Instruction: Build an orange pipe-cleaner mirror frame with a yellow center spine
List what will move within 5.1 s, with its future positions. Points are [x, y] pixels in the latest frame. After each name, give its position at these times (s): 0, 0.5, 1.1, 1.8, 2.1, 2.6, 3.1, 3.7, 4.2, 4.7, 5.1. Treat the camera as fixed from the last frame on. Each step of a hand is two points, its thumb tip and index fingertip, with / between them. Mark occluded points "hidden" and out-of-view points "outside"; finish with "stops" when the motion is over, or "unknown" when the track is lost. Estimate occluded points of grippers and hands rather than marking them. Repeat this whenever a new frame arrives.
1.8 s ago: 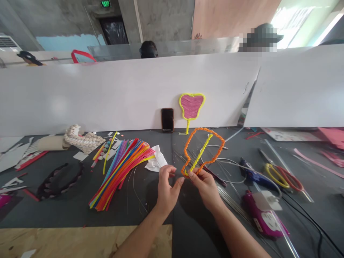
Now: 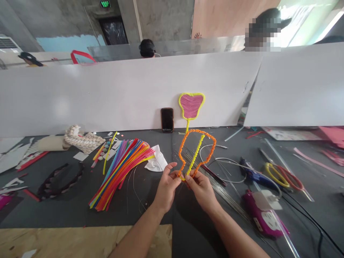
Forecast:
orange pipe-cleaner frame with yellow spine: [196, 153] [195, 154] [183, 150] [193, 152] [185, 152] [190, 151] [198, 154] [198, 152] [200, 154] [175, 150] [169, 151]
left hand: [182, 177]/[177, 164] [186, 181]/[179, 166] [181, 173]/[177, 174] [186, 178]/[182, 179] [182, 176]/[177, 175] [182, 176]/[183, 173] [184, 178]/[181, 170] [184, 176]/[182, 173] [190, 184]/[188, 174] [184, 175]/[185, 174] [182, 174]/[181, 176]

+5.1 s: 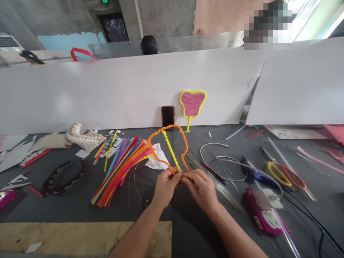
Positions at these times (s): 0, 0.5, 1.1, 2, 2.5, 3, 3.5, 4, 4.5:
orange pipe-cleaner frame with yellow spine: [169, 149] [168, 150] [162, 149] [161, 150] [161, 150] [166, 150] [159, 150] [162, 152] [164, 152]
left hand: [182, 173]/[182, 174] [182, 171]/[181, 172] [176, 168]/[176, 170] [175, 167]/[175, 170] [176, 168]/[175, 168] [177, 168]/[177, 171] [176, 168]/[175, 169] [177, 169]/[176, 170] [181, 171]/[181, 173]
right hand: [185, 179]/[182, 178] [186, 176]/[189, 172] [183, 180]/[177, 170] [182, 181]/[176, 170] [181, 183]/[176, 169] [180, 185]/[176, 170] [183, 180]/[177, 171] [184, 179]/[181, 172] [184, 174]/[184, 177]

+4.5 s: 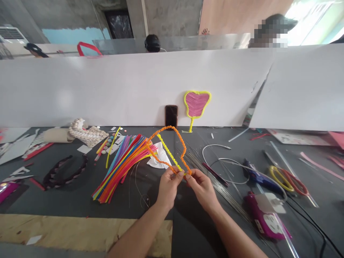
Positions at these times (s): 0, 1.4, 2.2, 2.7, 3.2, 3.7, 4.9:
orange pipe-cleaner frame with yellow spine: [168, 150] [157, 161] [161, 158] [161, 158] [156, 159] [161, 159] [164, 158]
right hand: [187, 174]/[186, 177] [188, 179]/[183, 174] [189, 178]/[183, 177] [190, 175]/[188, 175] [187, 180]/[181, 170] stops

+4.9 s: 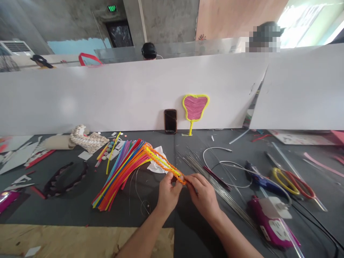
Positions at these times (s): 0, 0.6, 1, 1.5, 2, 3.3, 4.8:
orange pipe-cleaner frame with yellow spine: [163, 163] [163, 163] [165, 161] [165, 160] [181, 147] [165, 157] [162, 161]
left hand: [181, 177]/[181, 178] [181, 177]/[181, 178] [181, 178]/[181, 178] [180, 177]/[180, 180] [177, 171]/[173, 169] [182, 176]/[182, 178] [182, 174]/[181, 177]
right hand: [188, 181]/[181, 177] [188, 182]/[181, 178] [188, 182]/[181, 179] [188, 181]/[181, 180] [191, 175]/[192, 179] [185, 182]/[185, 186] [190, 182]/[181, 183]

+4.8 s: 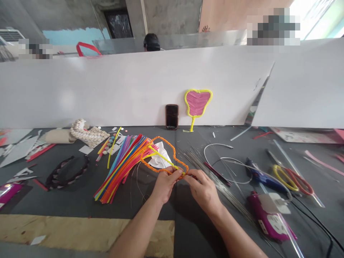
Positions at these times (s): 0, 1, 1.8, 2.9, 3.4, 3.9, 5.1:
orange pipe-cleaner frame with yellow spine: [163, 156] [161, 156] [161, 157] [161, 158] [161, 159] [161, 161] [156, 162]
right hand: [191, 177]/[182, 178] [187, 179]/[181, 179] [186, 178]/[182, 176] [184, 177]/[184, 175] [186, 177]/[183, 176] [189, 174]/[189, 169] [187, 178]/[180, 168]

